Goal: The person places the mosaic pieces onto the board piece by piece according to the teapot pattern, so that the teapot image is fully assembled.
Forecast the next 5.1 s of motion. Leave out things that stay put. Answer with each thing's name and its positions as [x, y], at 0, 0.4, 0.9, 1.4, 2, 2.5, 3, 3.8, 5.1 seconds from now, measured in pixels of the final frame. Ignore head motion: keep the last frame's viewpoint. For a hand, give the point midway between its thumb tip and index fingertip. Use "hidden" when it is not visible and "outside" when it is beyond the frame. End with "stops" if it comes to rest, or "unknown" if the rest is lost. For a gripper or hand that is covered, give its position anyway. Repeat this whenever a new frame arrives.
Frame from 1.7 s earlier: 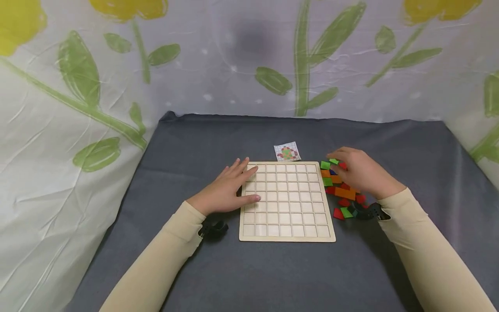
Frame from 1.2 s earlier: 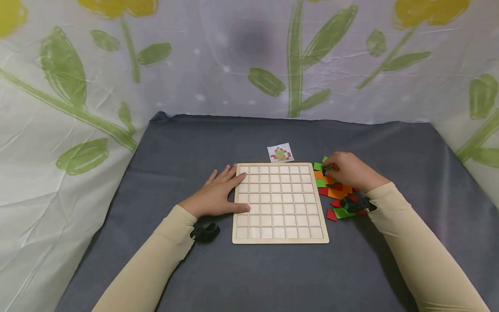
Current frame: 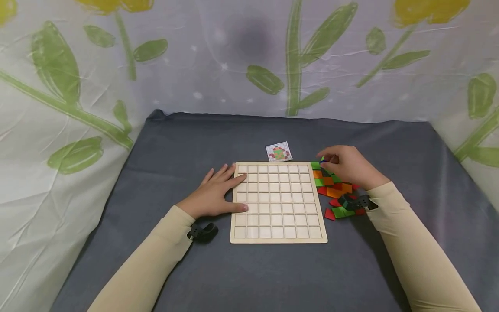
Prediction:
blue semicircle tile: [322, 160] [301, 160] [276, 165] [274, 167] stops
orange square tile: [317, 174] hidden hidden hidden hidden hidden hidden [319, 178] [277, 174]
right hand: [311, 164] [292, 162] [269, 168] [267, 171] [268, 172] [281, 167] [307, 171] [310, 179] [271, 176]

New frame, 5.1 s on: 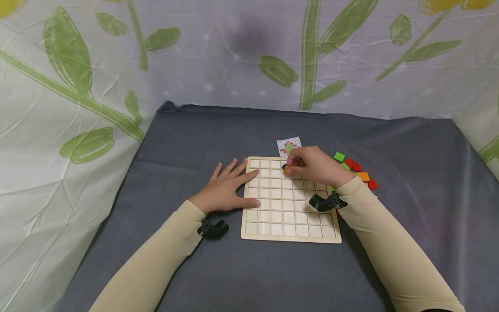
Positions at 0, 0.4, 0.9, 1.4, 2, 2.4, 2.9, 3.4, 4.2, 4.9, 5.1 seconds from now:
red quarter-circle tile: [337, 194] [337, 194] [337, 194] [337, 194] [337, 194] [337, 195] [338, 195] [323, 182] [297, 172] stops
right hand: [281, 171] [278, 172] [278, 173] [297, 171] [323, 190] [327, 198] [331, 197] [316, 184] [293, 172] [291, 178] [291, 178]

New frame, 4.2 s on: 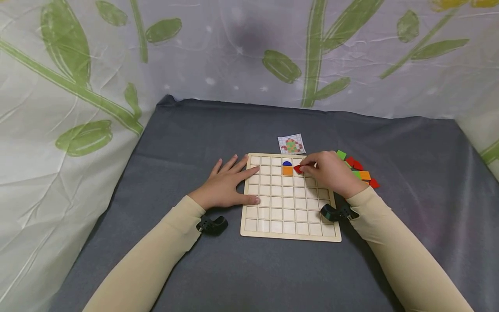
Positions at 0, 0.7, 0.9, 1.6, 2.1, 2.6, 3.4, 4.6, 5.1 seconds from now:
red quarter-circle tile: hidden hidden hidden hidden hidden hidden [348, 199] [286, 172] [277, 170]
right hand: [294, 169] [291, 175] [292, 175] [301, 174] [324, 189] [339, 203] [335, 201] [279, 173] [271, 169]

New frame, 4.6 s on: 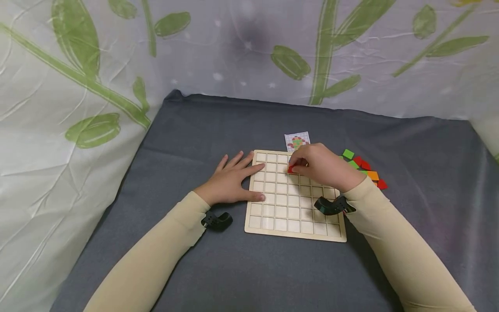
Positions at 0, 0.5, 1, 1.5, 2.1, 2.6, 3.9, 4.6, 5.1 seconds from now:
green square tile: [342, 182] [342, 182] [342, 182] [342, 182] [342, 182] [342, 182] [343, 184] [322, 178] [305, 177]
right hand: [285, 171] [277, 167] [276, 167] [276, 168] [293, 163] [317, 164] [334, 186] [315, 179] [299, 177]

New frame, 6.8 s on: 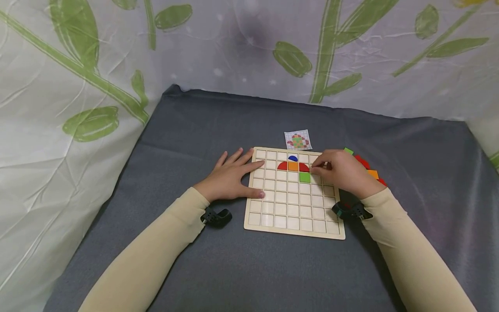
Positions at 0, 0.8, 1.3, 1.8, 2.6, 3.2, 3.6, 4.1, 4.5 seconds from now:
green square tile: [338, 157] [338, 157] [340, 158] [341, 161] [309, 171] [293, 176] stops
right hand: [304, 172] [329, 155] [328, 160] [329, 164] [300, 172] [284, 179] [284, 179] [285, 181] [294, 179]

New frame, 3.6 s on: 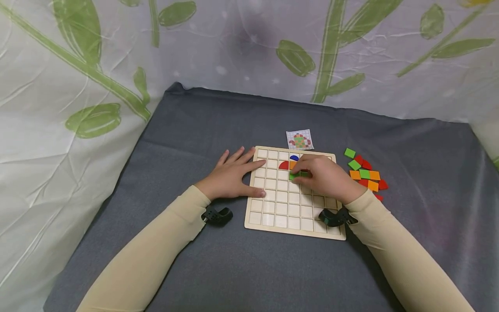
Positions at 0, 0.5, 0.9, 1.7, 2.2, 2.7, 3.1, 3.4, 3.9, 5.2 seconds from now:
green square tile: [355, 165] [355, 165] [355, 165] [353, 164] [352, 164] [347, 163] [345, 163] [344, 162] [328, 164] [281, 176]
right hand: [285, 179] [286, 181] [295, 179] [338, 165] [344, 166] [339, 166] [336, 166] [336, 165] [320, 166] [275, 177]

